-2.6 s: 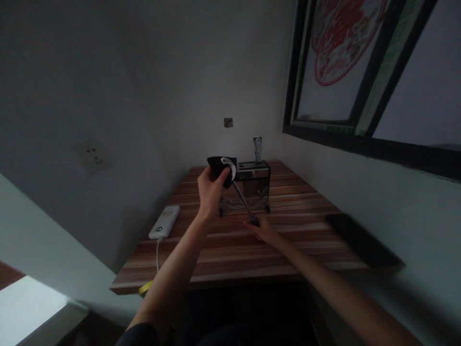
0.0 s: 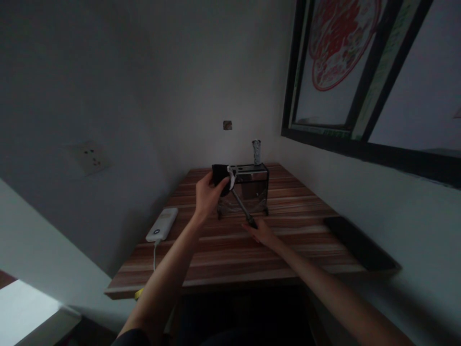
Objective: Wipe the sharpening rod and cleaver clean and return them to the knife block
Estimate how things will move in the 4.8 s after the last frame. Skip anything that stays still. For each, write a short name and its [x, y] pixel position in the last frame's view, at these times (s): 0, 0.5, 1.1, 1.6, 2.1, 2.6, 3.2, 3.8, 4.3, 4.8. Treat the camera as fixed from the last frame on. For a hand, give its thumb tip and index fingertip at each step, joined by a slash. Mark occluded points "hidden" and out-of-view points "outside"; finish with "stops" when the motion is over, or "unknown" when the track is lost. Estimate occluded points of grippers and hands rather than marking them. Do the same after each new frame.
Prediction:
black and white cleaning cloth: [224, 178] [218, 168] [220, 172] [238, 192] [248, 212] [247, 214] [241, 204] [221, 173] [219, 168] [232, 185]
left hand: [228, 179]/[225, 175] [221, 168]/[219, 166] [225, 174]/[223, 172] [241, 193]/[238, 191] [252, 214]/[247, 207] [251, 216]/[246, 207] [245, 205]/[240, 197] [227, 173]/[222, 167] [226, 170]/[222, 166] [237, 186]/[233, 180]

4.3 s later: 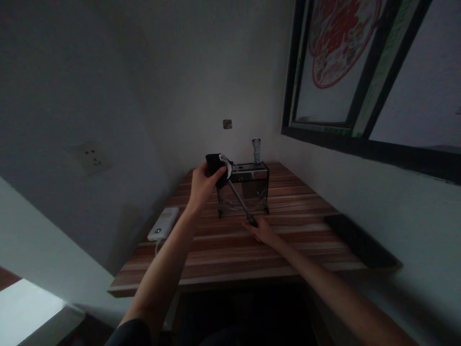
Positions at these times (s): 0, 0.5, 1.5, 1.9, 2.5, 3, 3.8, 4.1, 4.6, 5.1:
black and white cleaning cloth: [219, 167] [232, 184] [248, 211] [245, 210] [227, 185] [221, 168] [238, 191] [244, 201] [250, 213] [248, 213]
left hand: [225, 169]/[222, 164] [237, 184]/[233, 179] [252, 214]/[248, 204] [249, 211]/[244, 204] [233, 186]/[228, 180] [227, 168]/[224, 165] [244, 191]/[239, 185] [249, 201]/[245, 196] [254, 215]/[250, 206] [252, 214]/[247, 206]

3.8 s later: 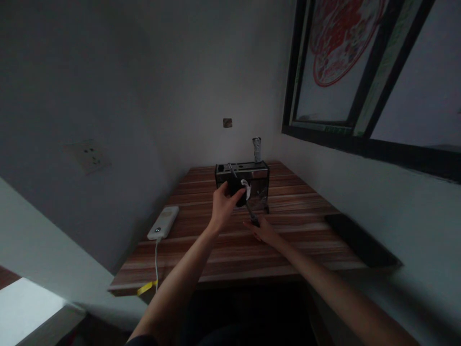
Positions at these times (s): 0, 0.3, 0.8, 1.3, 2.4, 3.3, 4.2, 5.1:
black and white cleaning cloth: [238, 190] [245, 200] [251, 212] [248, 212] [219, 168] [220, 170] [235, 193] [248, 211]
left hand: [244, 190]/[240, 184] [249, 201]/[245, 195] [255, 214]/[250, 205] [252, 213]/[248, 205] [224, 167]/[221, 165] [226, 170]/[222, 168] [241, 193]/[237, 188] [251, 213]/[245, 204]

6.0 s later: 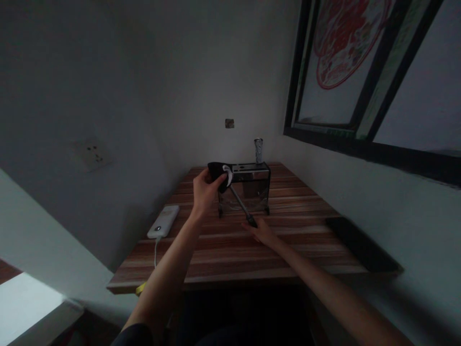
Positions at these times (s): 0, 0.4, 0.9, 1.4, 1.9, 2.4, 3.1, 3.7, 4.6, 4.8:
black-handled steel sharpening rod: [240, 202] [241, 202] [243, 201] [244, 194] [241, 198] [238, 202] [234, 201] [240, 190] [268, 121] [264, 119]
black and white cleaning cloth: [220, 176] [219, 169] [232, 181] [247, 206] [249, 212] [232, 195] [207, 170] [214, 194] [241, 222] [241, 221]
left hand: [227, 175]/[222, 171] [224, 169]/[221, 164] [238, 183]/[234, 179] [250, 207]/[246, 201] [252, 214]/[246, 204] [238, 195]/[231, 188] [213, 169]/[208, 164] [217, 192]/[215, 188] [240, 210]/[243, 209] [240, 211]/[242, 209]
right hand: [242, 224]/[250, 231] [242, 224]/[252, 231] [243, 224]/[253, 230] [245, 224]/[250, 230] [248, 228]/[247, 228] [242, 225]/[248, 230] [240, 226]/[252, 234] [253, 214]/[256, 217] [281, 96]/[288, 93] [274, 93]/[282, 89]

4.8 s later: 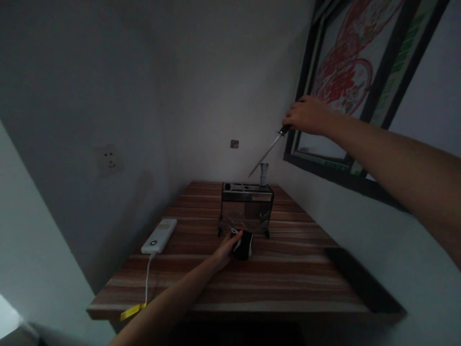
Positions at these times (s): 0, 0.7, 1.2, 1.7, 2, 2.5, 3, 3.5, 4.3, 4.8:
black-handled steel sharpening rod: [272, 147] [266, 155] [262, 158] [255, 155] [253, 155] [247, 177] [246, 194] stops
left hand: [242, 232]/[243, 230] [245, 239]/[244, 231] [247, 240]/[244, 232] [248, 241]/[246, 233] [249, 241]/[246, 233] [249, 241]/[246, 233] [249, 241]/[246, 233] [249, 241]/[246, 233] [249, 239]/[246, 233] [245, 242]/[244, 227]
right hand: [282, 128]/[289, 125] [272, 136]/[280, 135] [265, 135]/[272, 137] [256, 131]/[261, 136] [256, 132]/[260, 137] [249, 157]/[250, 160] [246, 177]/[248, 179] [246, 179]/[247, 181] [247, 179]/[248, 182] [248, 199]/[241, 198]

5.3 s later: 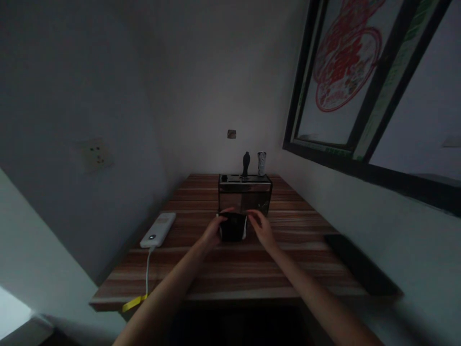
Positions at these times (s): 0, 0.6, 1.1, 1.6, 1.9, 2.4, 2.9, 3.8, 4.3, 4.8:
black and white cleaning cloth: [233, 226] [240, 228] [241, 229] [238, 231] [236, 232] [233, 232] [233, 232] [232, 232] [237, 232] [243, 230]
steel cleaver with patterned handle: [261, 173] [261, 173] [261, 173] [262, 172] [263, 171] [257, 171] [256, 171] [256, 141] [268, 103] [232, 181]
left hand: [229, 219]/[233, 208] [234, 221]/[237, 211] [230, 212]/[235, 208] [275, 162]/[289, 158] [262, 162]/[269, 166] [261, 169]/[260, 172] [263, 169]/[261, 172] [259, 121]/[257, 120] [248, 125]/[241, 131] [238, 208]/[228, 221]
right hand: [250, 216]/[247, 211] [238, 231]/[239, 219] [243, 226]/[241, 222] [241, 225]/[240, 222] [240, 226]/[240, 223] [238, 228]/[237, 224] [236, 227]/[236, 224] [235, 228]/[236, 224] [243, 233]/[238, 219] [248, 225]/[243, 219]

